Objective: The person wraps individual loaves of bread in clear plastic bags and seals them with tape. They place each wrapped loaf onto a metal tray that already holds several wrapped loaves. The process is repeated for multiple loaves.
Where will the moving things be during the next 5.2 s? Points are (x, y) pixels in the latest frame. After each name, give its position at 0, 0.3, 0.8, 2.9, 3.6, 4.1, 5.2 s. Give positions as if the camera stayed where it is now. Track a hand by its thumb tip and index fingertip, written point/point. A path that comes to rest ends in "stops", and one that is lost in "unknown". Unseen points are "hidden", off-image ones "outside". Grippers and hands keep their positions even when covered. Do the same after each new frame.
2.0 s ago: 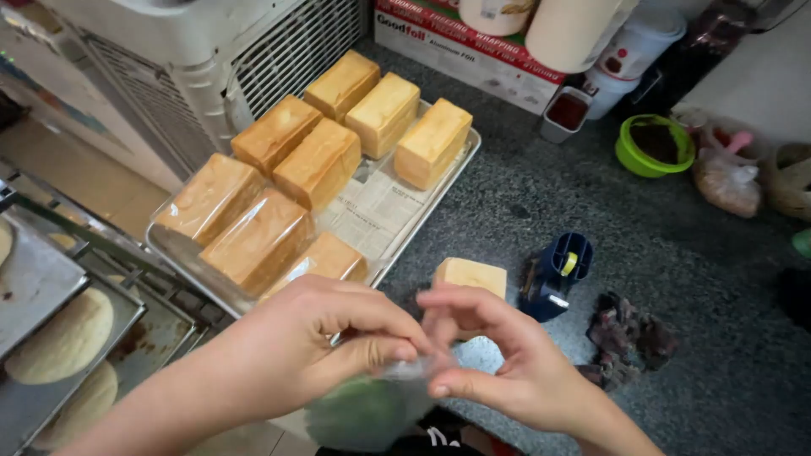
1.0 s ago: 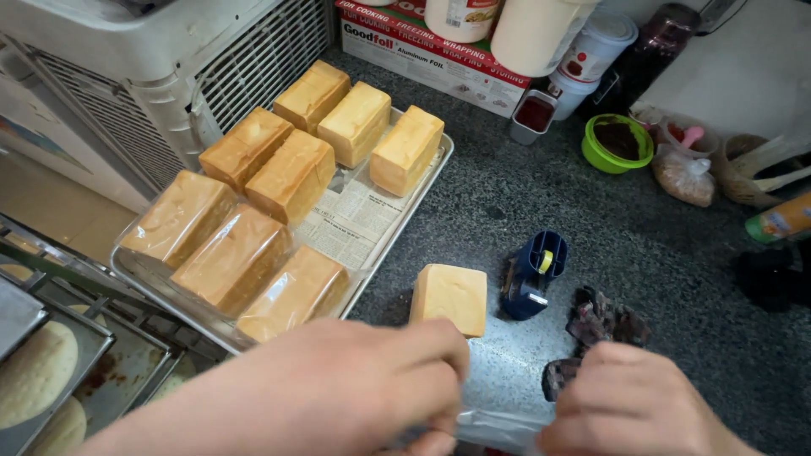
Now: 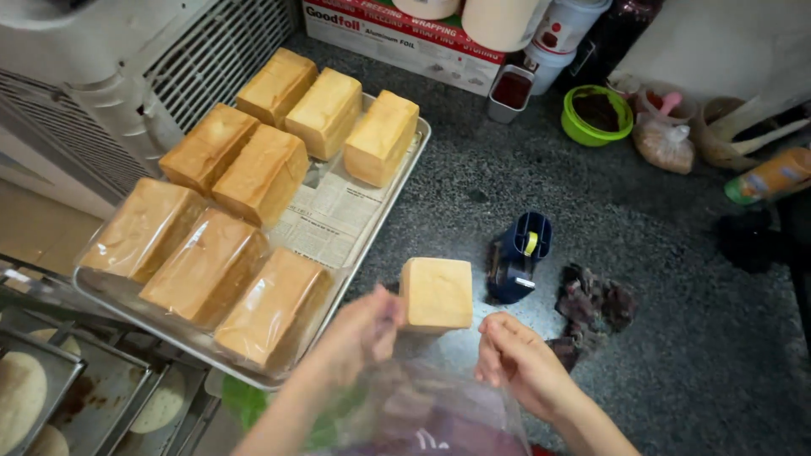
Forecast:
clear plastic bag: (431, 408) (442, 369) (431, 330) (442, 281) (430, 315) (450, 334) (474, 317)
pale loaf of bread: (436, 295) (436, 295) (443, 284) (446, 285) (436, 322) (454, 324) (463, 324)
left hand: (380, 289)/(401, 314) (402, 298)/(409, 299) (398, 255)/(406, 259) (409, 266)/(444, 284) (415, 396)/(391, 343) (402, 333)/(406, 352) (477, 406)/(495, 347)
right hand: (491, 325)/(480, 329) (484, 294)/(476, 293) (476, 259)/(472, 264) (490, 277)/(451, 280) (437, 395)/(459, 345) (508, 335)/(501, 346) (493, 297)/(504, 248)

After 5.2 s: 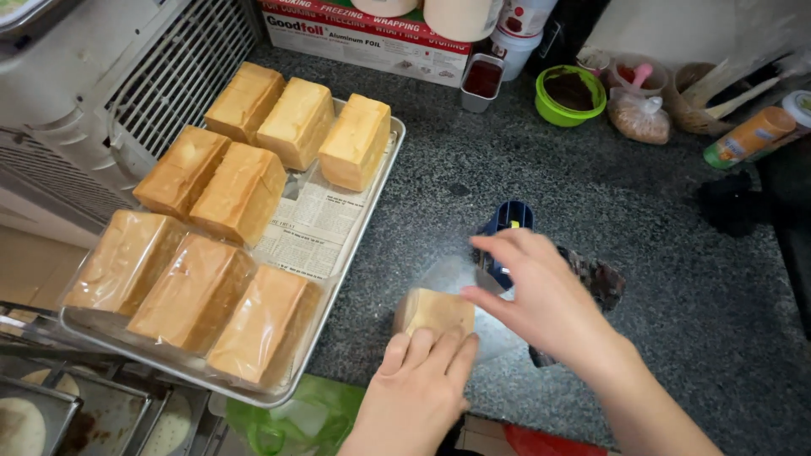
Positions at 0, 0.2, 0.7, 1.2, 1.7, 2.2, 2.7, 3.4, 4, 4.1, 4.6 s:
clear plastic bag: (450, 310) (440, 314) (433, 326) (433, 345) (430, 317) (422, 313) (419, 311) (424, 314) (422, 310) (421, 311) (417, 305)
pale loaf of bread: (437, 319) (435, 327) (425, 335) (425, 335) (424, 327) stops
left hand: (460, 397)/(471, 339) (429, 377)/(428, 369) (350, 323)/(386, 293) (399, 401)/(347, 318) (407, 348)/(382, 310) (406, 334)/(385, 306) (407, 337)/(386, 305) (401, 339)/(386, 307) (408, 337)/(388, 307) (407, 337)/(388, 306) (410, 344)/(385, 304)
right hand: (465, 289)/(473, 240) (458, 271)/(464, 273) (495, 325)/(509, 336) (459, 423)/(483, 332) (447, 352)/(469, 312) (445, 353)/(449, 309) (427, 360)/(414, 322) (438, 346)/(465, 293) (421, 366)/(428, 321) (421, 367)/(413, 335) (422, 360)/(407, 317)

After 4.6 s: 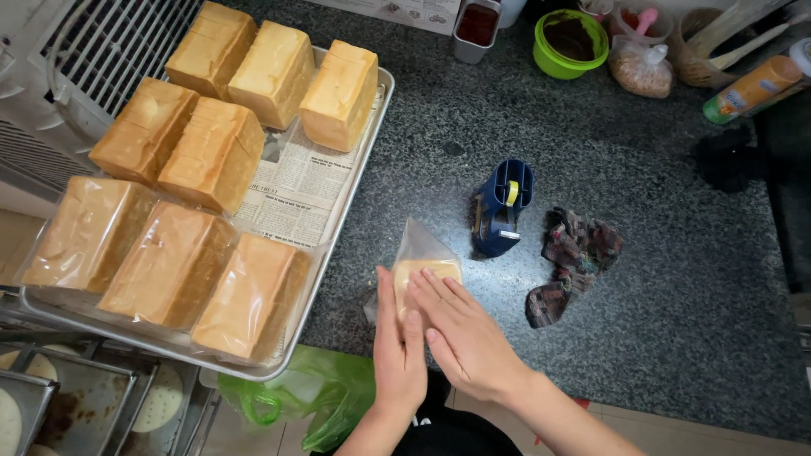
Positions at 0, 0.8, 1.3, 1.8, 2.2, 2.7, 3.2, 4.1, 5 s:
clear plastic bag: (418, 272) (424, 286) (429, 291) (432, 300) (433, 309) (420, 292) (428, 295) (422, 304) (431, 311)
pale loaf of bread: (424, 294) (426, 302) (430, 303) (433, 305) (432, 310) (423, 301) (431, 303) (426, 311) (431, 317)
left hand: (412, 313)/(384, 272) (417, 354)/(418, 310) (415, 352)/(432, 317) (416, 356)/(439, 322) (415, 358)/(441, 327) (416, 355)/(436, 320) (418, 343)/(454, 319) (411, 350)/(446, 327) (412, 354)/(419, 309)
right hand: (426, 329)/(408, 285) (444, 336)/(443, 273) (462, 323)/(466, 268) (460, 277)/(459, 249) (422, 284)/(392, 254) (428, 326)/(411, 306) (442, 342)/(434, 286) (439, 347)/(429, 295) (437, 373)/(431, 324)

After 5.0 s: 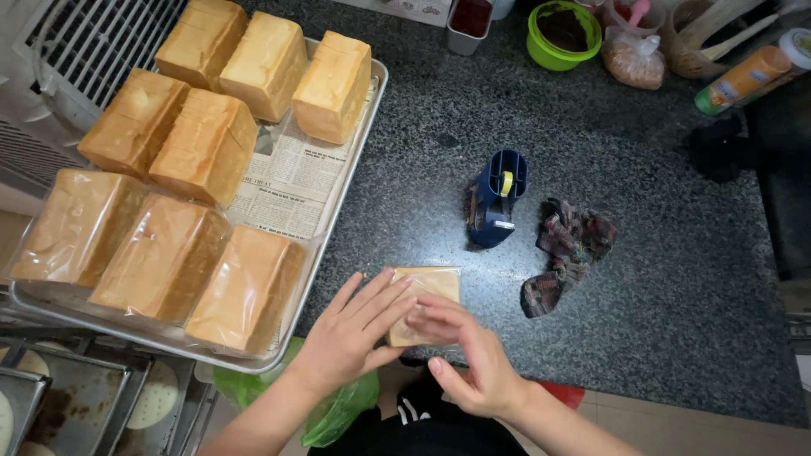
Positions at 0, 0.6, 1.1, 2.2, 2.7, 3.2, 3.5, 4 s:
strip of clear tape: hidden hidden hidden hidden (506, 227) (503, 235) (461, 266) (491, 258)
left hand: (406, 343)/(412, 298) (407, 345)/(410, 319) (405, 347)/(419, 307) (425, 340)/(427, 301) (428, 339)/(429, 296) (426, 336)/(429, 298) (423, 338)/(429, 304) (420, 341)/(425, 313)
right hand: (430, 359)/(423, 311) (476, 313)/(459, 286) (434, 356)/(424, 305) (515, 207)/(514, 209) (511, 244)/(515, 253) (504, 241)/(495, 245) (456, 254)/(448, 259) (493, 287)/(511, 263)

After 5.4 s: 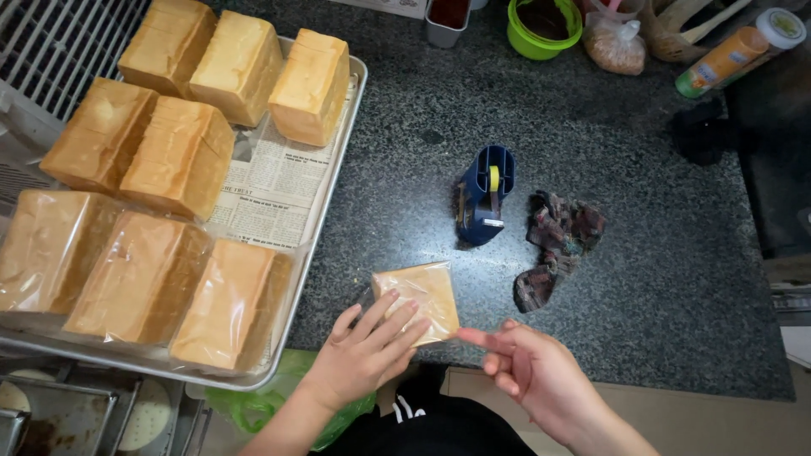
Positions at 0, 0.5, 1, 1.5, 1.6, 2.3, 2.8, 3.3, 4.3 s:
clear plastic bag: (416, 301) (418, 304) (421, 304) (416, 279) (419, 279) (414, 280) (418, 274) stops
pale loaf of bread: (416, 304) (419, 305) (422, 305) (415, 280) stops
yellow tape roll: (494, 179) (494, 179) (494, 179) (494, 179) (494, 179) (493, 206) (486, 208) (491, 209) (494, 178)
left hand: (413, 347)/(426, 321) (409, 352)/(442, 337) (418, 363)/(416, 269) (451, 318)/(386, 282) (460, 321)/(389, 281) (423, 342)/(387, 287) (465, 257)/(477, 233) (486, 210)/(490, 209) (486, 170)/(500, 170)
right hand: (492, 335)/(510, 342) (501, 337)/(511, 334) (507, 331)/(517, 325) (508, 212)/(507, 214) (502, 205)/(494, 212) (503, 224)/(499, 227) (499, 214)/(497, 219) (498, 229)/(490, 231) (497, 220)/(485, 216)

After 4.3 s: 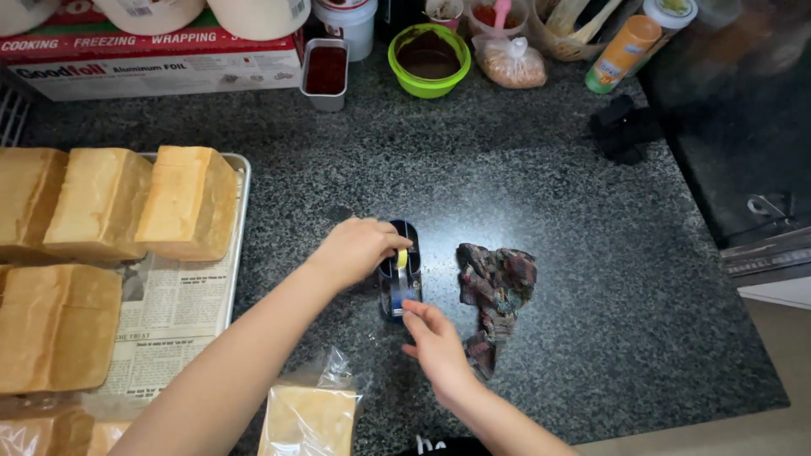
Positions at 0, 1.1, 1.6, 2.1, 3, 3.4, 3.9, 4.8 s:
clear plastic bag: (312, 412) (312, 412) (312, 412) (312, 412) (311, 434) stops
pale loaf of bread: (309, 424) (309, 424) (309, 424) (309, 424) (307, 441) stops
strip of clear tape: (404, 289) (406, 311) (426, 358) (448, 412) outside outside outside hidden
left hand: (392, 251)/(408, 246) (414, 314)/(390, 223) (416, 317)/(388, 222) (306, 416)/(319, 381) outside outside outside outside/(309, 437)
right hand: (409, 313)/(399, 306) (412, 329)/(409, 340) (399, 362)/(394, 370) (458, 416)/(457, 386) outside/(381, 453) outside/(376, 444) outside/(362, 450) (383, 437)/(396, 422)

